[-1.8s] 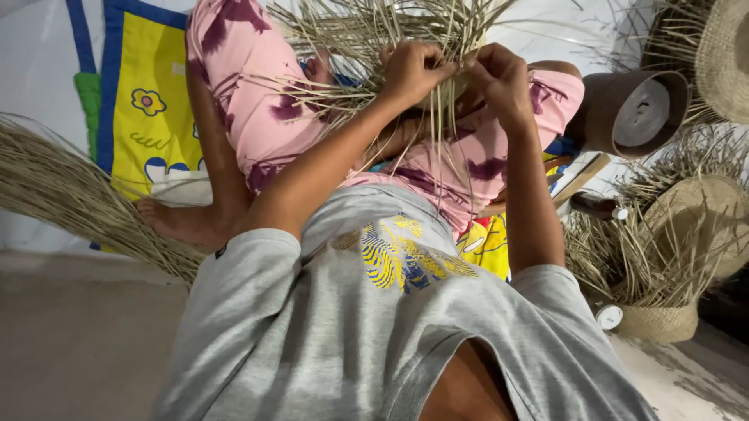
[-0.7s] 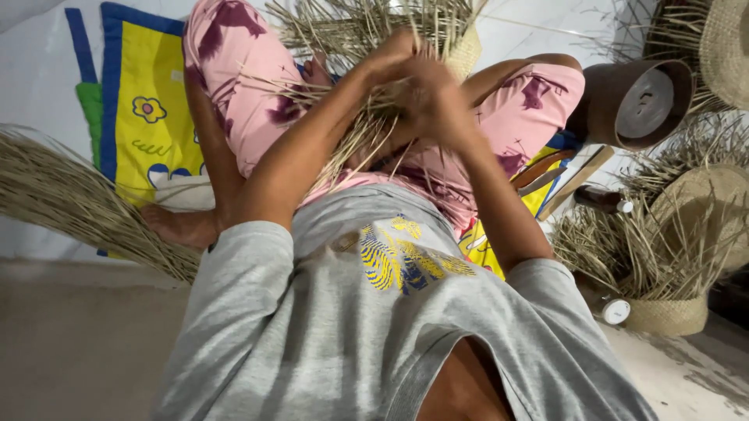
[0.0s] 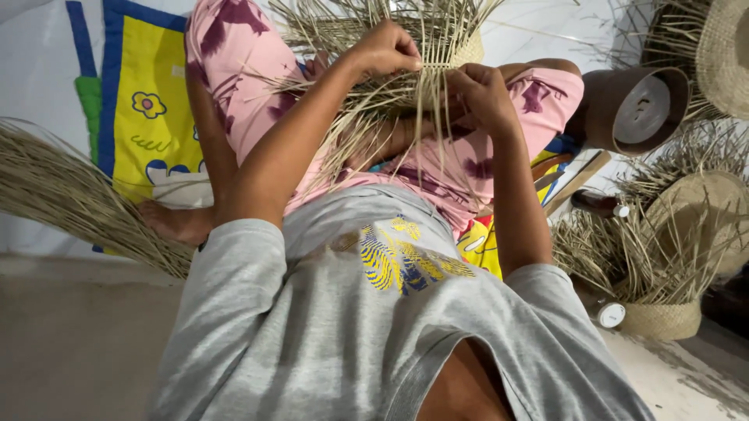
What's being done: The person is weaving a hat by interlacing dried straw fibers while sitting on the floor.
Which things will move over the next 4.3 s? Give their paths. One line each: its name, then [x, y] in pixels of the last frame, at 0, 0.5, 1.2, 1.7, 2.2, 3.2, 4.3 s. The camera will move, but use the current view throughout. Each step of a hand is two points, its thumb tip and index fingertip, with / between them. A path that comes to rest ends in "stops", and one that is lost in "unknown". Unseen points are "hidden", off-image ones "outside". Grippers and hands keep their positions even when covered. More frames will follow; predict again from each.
left hand: [417, 67]/[413, 65] [419, 65]/[418, 64] [421, 56]/[419, 59] [423, 59]/[424, 64] [429, 60]/[423, 68] [441, 65]/[436, 65] [441, 67]/[447, 61]
right hand: [450, 74]/[447, 89] [426, 62]/[425, 60] [434, 43]/[439, 44] [423, 63]/[428, 60] [427, 71]/[434, 63] [441, 62]/[449, 65] [446, 55]/[453, 54]

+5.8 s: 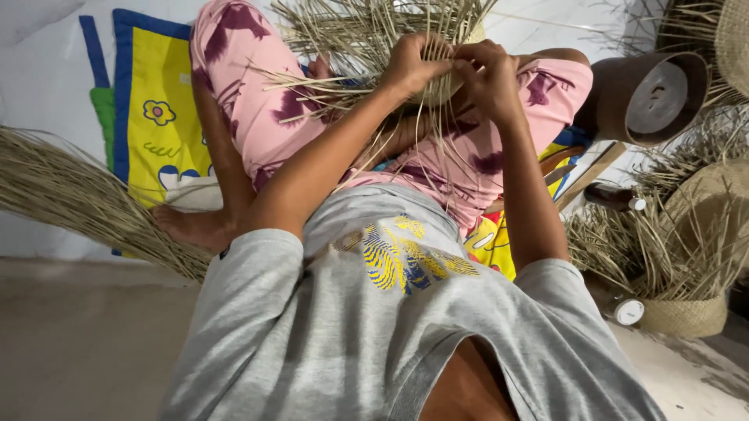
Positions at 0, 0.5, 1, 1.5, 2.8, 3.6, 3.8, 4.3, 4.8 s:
partly woven straw hat with loose fibers: [428, 49] [430, 49] [435, 45] [438, 49] [434, 40] [434, 35] [434, 35] [429, 31] [431, 37]
left hand: [452, 64]/[447, 51] [455, 65]/[448, 53] [448, 80]/[439, 77] [440, 60]/[446, 47] [422, 35]/[414, 28] [427, 70]/[420, 75] [424, 60]/[421, 66] [429, 51]/[428, 54] [436, 52]/[425, 54]
right hand: [459, 64]/[453, 56] [458, 64]/[456, 63] [385, 90]/[380, 87] [410, 65]/[409, 48] [459, 64]/[454, 79] [460, 70]/[453, 83] [465, 57]/[468, 51] [433, 41]/[439, 43] [442, 49]/[446, 50]

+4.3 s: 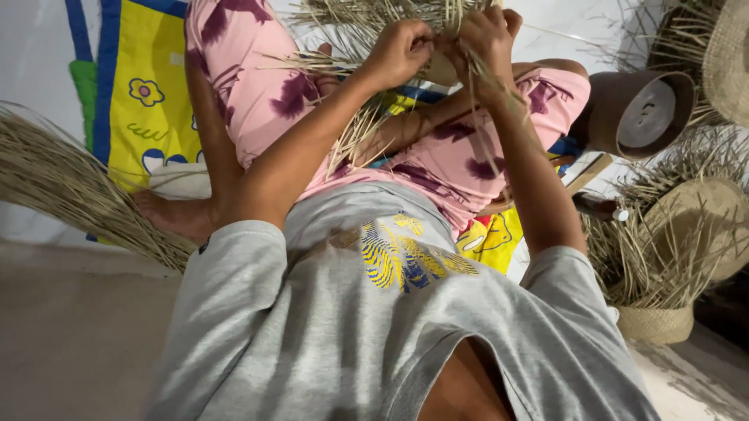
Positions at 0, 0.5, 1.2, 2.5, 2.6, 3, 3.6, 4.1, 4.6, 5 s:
partly woven straw hat with loose fibers: [431, 28] [432, 34] [429, 39] [426, 40] [426, 40] [426, 40] [430, 41] [433, 42] stops
left hand: [429, 49]/[428, 51] [435, 50]/[424, 52] [434, 64]/[435, 62] [445, 65]/[444, 67] [447, 63]/[441, 64] [447, 65]/[436, 72] [457, 62]/[439, 70] [443, 62]/[443, 60] [444, 66]/[442, 60] [451, 69]/[447, 67]
right hand: [435, 39]/[441, 41] [442, 47]/[446, 49] [436, 59]/[448, 45] [439, 56]/[457, 51] [439, 59]/[454, 58] [455, 47]/[462, 46] [448, 49]/[457, 44] [455, 60]/[459, 61] [455, 53]/[465, 55] [462, 56]/[463, 63]

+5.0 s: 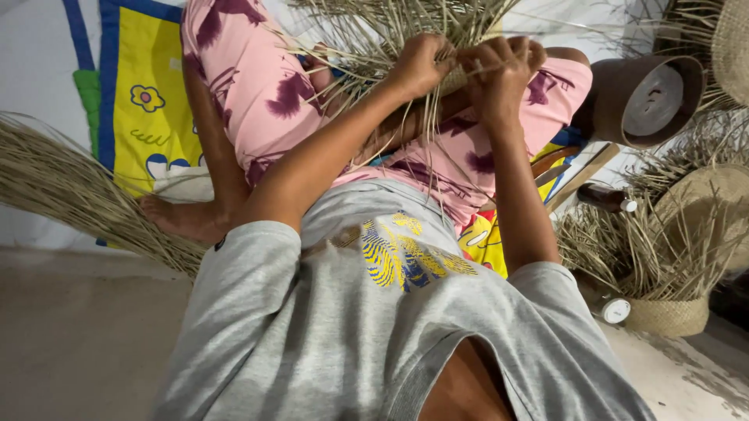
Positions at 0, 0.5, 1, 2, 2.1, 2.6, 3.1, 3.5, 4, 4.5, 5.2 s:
left hand: [452, 64]/[448, 62] [463, 51]/[440, 60] [461, 59]/[455, 43] [457, 68]/[449, 54] [454, 69]/[441, 43] [440, 52]/[421, 41] [431, 60]/[431, 56] [432, 57]/[431, 56] [431, 55]/[433, 57] [430, 53]/[432, 41] [444, 55]/[437, 63]
right hand: [462, 51]/[463, 58] [463, 45]/[470, 57] [464, 57]/[462, 55] [389, 117]/[383, 114] [384, 122]/[387, 121] [461, 60]/[457, 79] [463, 63]/[457, 76] [437, 57]/[440, 53] [432, 63]/[436, 58] [449, 42]/[445, 40] [435, 56]/[442, 57]

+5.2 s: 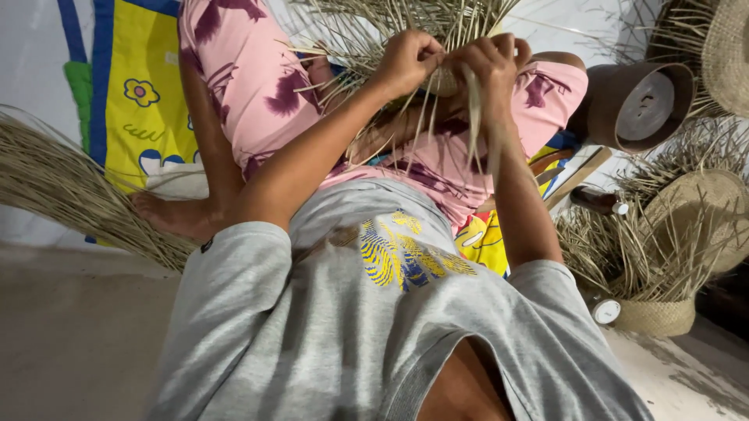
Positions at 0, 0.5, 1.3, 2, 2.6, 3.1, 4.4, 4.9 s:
partly woven straw hat with loose fibers: [431, 37] [430, 38] [432, 39] [433, 39] [436, 39] [436, 38] [438, 36] [449, 41]
left hand: [446, 56]/[439, 64] [443, 54]/[441, 58] [458, 56]/[455, 58] [452, 57]/[452, 56] [464, 58]/[446, 54] [455, 58]/[460, 46] [464, 58]/[466, 17] [467, 48]/[435, 46]
right hand: [438, 56]/[445, 58] [441, 58]/[446, 56] [448, 44]/[462, 43] [463, 51]/[460, 52] [448, 53]/[466, 52] [465, 32]/[470, 31] [470, 59]/[466, 43] [436, 78]/[422, 79]

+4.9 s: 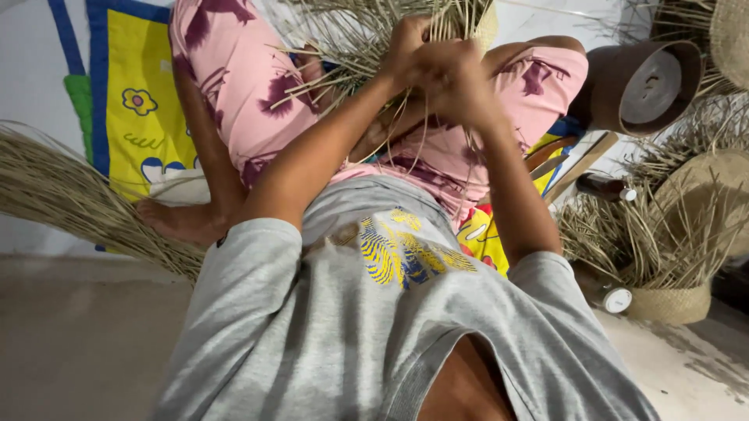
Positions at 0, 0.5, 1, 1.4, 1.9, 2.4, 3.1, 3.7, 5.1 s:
partly woven straw hat with loose fibers: [435, 35] [438, 33] [434, 30] [430, 27] [425, 29] [419, 28] stops
left hand: [455, 41]/[423, 41] [451, 60]/[423, 24] [441, 42]/[426, 48] [419, 49]/[415, 46] [417, 56]/[416, 54] [424, 50]/[415, 55] [425, 51]/[423, 57] [425, 38]/[417, 43] [426, 52]/[427, 49]
right hand: [424, 74]/[408, 75] [384, 107]/[381, 103] [416, 68]/[417, 34] [453, 52]/[450, 68] [459, 53]/[454, 71] [426, 53]/[427, 41] [423, 41]/[436, 41] [433, 39]/[438, 30] [428, 47]/[438, 45]

